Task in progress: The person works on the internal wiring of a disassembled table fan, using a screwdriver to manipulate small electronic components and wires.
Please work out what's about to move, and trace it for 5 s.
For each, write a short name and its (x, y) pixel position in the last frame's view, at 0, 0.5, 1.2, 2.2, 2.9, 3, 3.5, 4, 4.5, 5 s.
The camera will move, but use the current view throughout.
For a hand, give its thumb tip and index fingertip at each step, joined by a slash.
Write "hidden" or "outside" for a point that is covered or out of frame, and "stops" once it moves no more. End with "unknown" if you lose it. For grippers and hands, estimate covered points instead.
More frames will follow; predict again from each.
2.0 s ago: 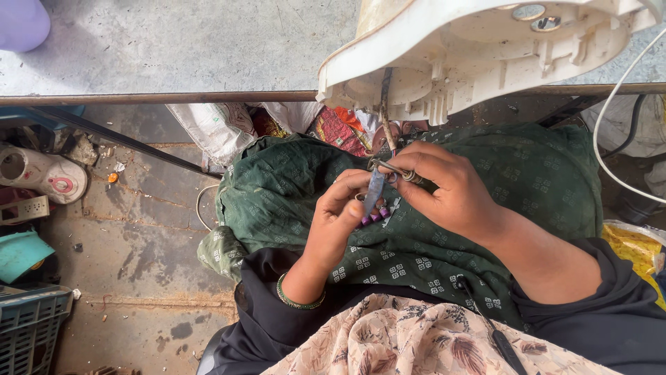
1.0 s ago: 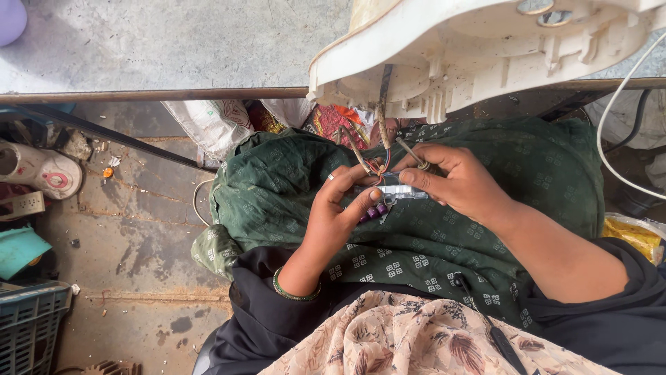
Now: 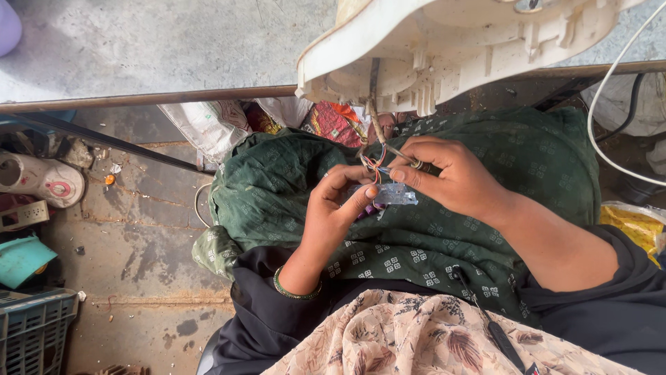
translucent blue switch housing with wires: (387, 194) (380, 197) (369, 198) (348, 190) (363, 195) (366, 196) (362, 194) (362, 198) (363, 200) (365, 211)
green-handled screwdriver: (418, 165) (418, 172) (415, 173) (416, 179) (424, 192) (422, 194) (398, 226) (401, 227) (431, 200) (412, 224)
left hand: (373, 192)/(371, 179) (373, 196)/(365, 176) (370, 211)/(366, 177) (329, 192)/(348, 162) (351, 195)/(368, 166) (363, 204)/(370, 168) (370, 210)/(368, 183) (376, 213)/(375, 187) (380, 214)/(376, 185) (390, 222)/(382, 190)
right hand: (395, 178)/(395, 173) (400, 193)/(389, 179) (404, 186)/(394, 182) (392, 198)/(394, 175) (395, 194)/(391, 180) (394, 197)/(388, 182) (383, 221)/(375, 202) (380, 219)/(381, 203) (391, 207)/(390, 197) (392, 215)/(388, 202)

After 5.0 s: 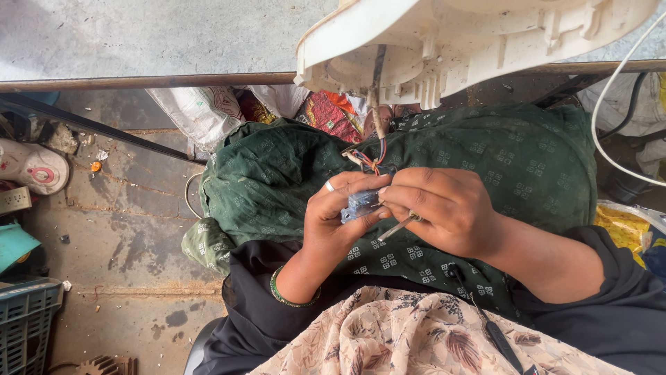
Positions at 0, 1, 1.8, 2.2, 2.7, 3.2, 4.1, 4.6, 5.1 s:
translucent blue switch housing with wires: (364, 203) (358, 171) (356, 173) (357, 173) (359, 177) (355, 176) (360, 172) (353, 172) (363, 176)
green-handled screwdriver: (413, 217) (388, 185) (394, 177) (388, 178) (404, 169) (419, 178) (396, 164) (398, 199) (418, 169)
left hand: (389, 215)/(382, 181) (351, 177)/(344, 149) (350, 173)/(352, 150) (350, 174)/(351, 150) (352, 178)/(355, 154) (347, 173)/(343, 150) (353, 171)/(350, 150) (359, 182)/(346, 165) (359, 185)/(348, 163)
right hand: (392, 207)/(388, 194) (386, 173)/(372, 160) (381, 166)/(371, 157) (378, 173)/(372, 164) (383, 173)/(376, 161) (388, 174)/(382, 161) (377, 167)/(373, 151) (372, 200)/(374, 179) (380, 171)/(386, 166)

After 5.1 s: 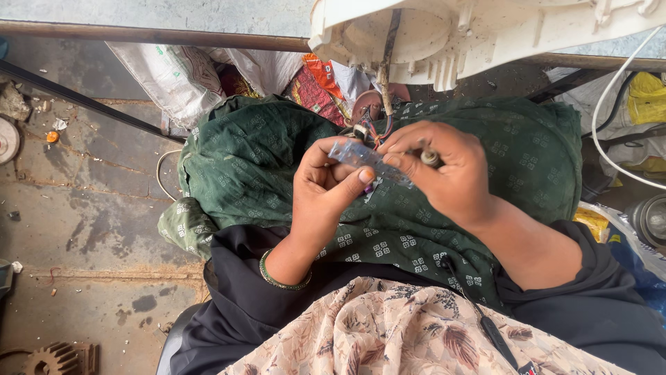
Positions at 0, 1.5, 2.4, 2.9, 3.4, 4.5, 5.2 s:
translucent blue switch housing with wires: (370, 162) (385, 179) (396, 179) (380, 172) (391, 160) (378, 149) (402, 159)
green-handled screwdriver: (430, 158) (464, 188) (475, 169) (439, 202) (452, 171) (422, 170) (475, 164)
left hand: (365, 172)/(354, 149) (384, 175)/(394, 164) (394, 179)/(401, 168) (388, 170)/(396, 166) (390, 159)/(395, 149) (377, 148)/(380, 139) (393, 172)/(395, 157)
right hand: (389, 158)/(396, 154) (414, 181)/(429, 169) (429, 178)/(440, 166) (409, 194)/(420, 176) (420, 158)/(435, 153) (392, 168)/(405, 122) (418, 177)/(431, 128)

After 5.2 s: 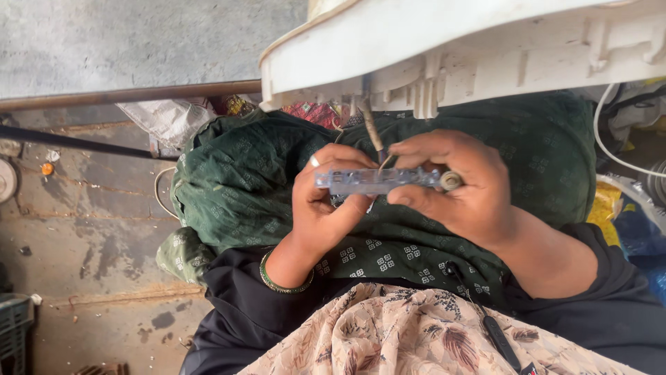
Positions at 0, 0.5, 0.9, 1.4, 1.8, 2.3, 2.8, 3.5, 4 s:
translucent blue switch housing with wires: (378, 180) (360, 157) (374, 158) (367, 148) (365, 146) (378, 163) (361, 145) (344, 141) (339, 137)
green-handled screwdriver: (450, 181) (429, 171) (424, 168) (455, 175) (416, 182) (427, 198) (400, 192) (367, 162) (393, 170)
left hand: (371, 193)/(371, 177) (341, 161)/(340, 163) (345, 155)/(373, 160) (332, 145)/(382, 163) (329, 149)/(373, 161) (379, 188)/(373, 158) (326, 156)/(362, 158) (316, 152)/(352, 163) (325, 154)/(348, 153)
right hand: (394, 199)/(402, 147) (384, 180)/(389, 126) (384, 174)/(381, 121) (418, 191)/(443, 138) (414, 195)/(406, 165) (421, 211)/(414, 194) (399, 206)/(379, 170) (402, 199)/(370, 159) (405, 199)/(371, 162)

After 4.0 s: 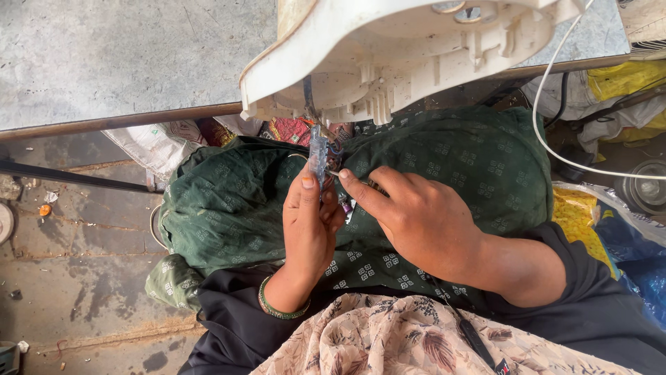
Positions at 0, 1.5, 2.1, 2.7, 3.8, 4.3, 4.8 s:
translucent blue switch housing with wires: (318, 158) (372, 203) (374, 199) (358, 189) (351, 183) (345, 180) (347, 176)
green-handled screwdriver: (368, 184) (437, 195) (430, 191) (384, 191) (404, 197) (387, 176) hidden
left hand: (306, 174)/(328, 173) (376, 221)/(356, 198) (374, 219)/(357, 189) (362, 207)/(352, 178) (347, 191)/(337, 163) (339, 190)/(332, 159) (222, 164)/(230, 153)
right hand: (382, 210)/(347, 177) (403, 211)/(408, 189) (398, 204)/(397, 180) (409, 208)/(377, 176) (413, 212)/(387, 183) (380, 211)/(365, 158) (373, 185)/(361, 157)

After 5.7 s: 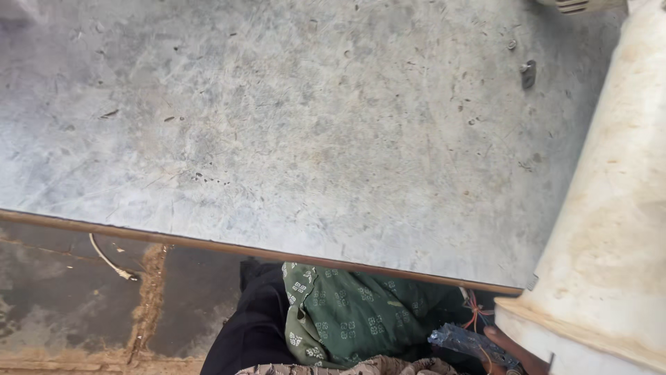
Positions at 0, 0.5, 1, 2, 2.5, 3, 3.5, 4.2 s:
translucent blue switch housing with wires: (473, 347) (487, 334) (490, 330) (496, 284) (419, 247) (401, 238) (390, 191) (369, 209)
green-handled screwdriver: hidden hidden hidden (508, 297) (437, 246) (454, 241) (477, 239) hidden
left hand: (273, 156)/(270, 154) (274, 152)/(270, 149) (272, 145)/(267, 141) (274, 141)/(270, 132) (285, 175)/(281, 160) (337, 243)/(338, 220) (416, 205)/(417, 190) (400, 256)/(384, 222)
right hand: (477, 340)/(486, 316) (487, 335)/(494, 310) (486, 330)/(491, 302) (486, 279)/(494, 255) (416, 243)/(409, 215) (422, 244)/(418, 218) (450, 240)/(465, 201) (665, 195)/(658, 194)

